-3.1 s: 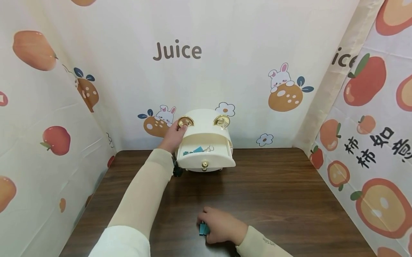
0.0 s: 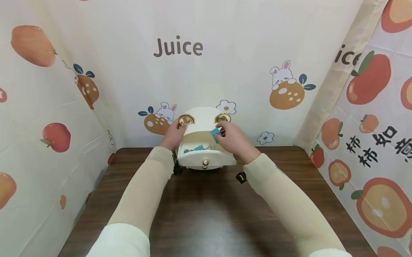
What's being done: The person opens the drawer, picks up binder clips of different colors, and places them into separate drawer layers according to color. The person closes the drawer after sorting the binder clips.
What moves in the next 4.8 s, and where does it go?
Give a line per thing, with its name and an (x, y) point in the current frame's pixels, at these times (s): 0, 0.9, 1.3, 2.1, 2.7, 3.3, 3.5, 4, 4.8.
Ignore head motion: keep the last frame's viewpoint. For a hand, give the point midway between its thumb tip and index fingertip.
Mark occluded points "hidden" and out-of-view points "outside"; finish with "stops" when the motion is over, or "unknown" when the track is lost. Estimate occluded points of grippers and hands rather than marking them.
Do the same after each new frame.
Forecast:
teal binder clip: (216, 133) (206, 144) (206, 144) (208, 146) (208, 146) (208, 146) (208, 146) (208, 146) hidden
right hand: (215, 132) (209, 141) (210, 143) (215, 136) (215, 153) (202, 169) (201, 166) (201, 164) (202, 154)

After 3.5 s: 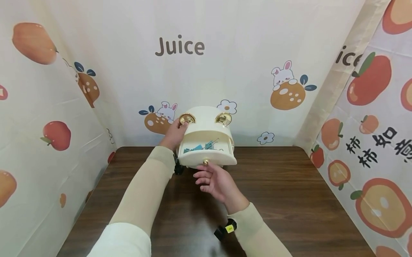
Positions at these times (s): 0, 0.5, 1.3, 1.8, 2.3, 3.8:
cream upper drawer with gold knob: (206, 154) (206, 154) (206, 147) (206, 142) stops
right hand: (202, 165) (202, 163) (203, 154) (203, 148) (203, 144) (206, 161)

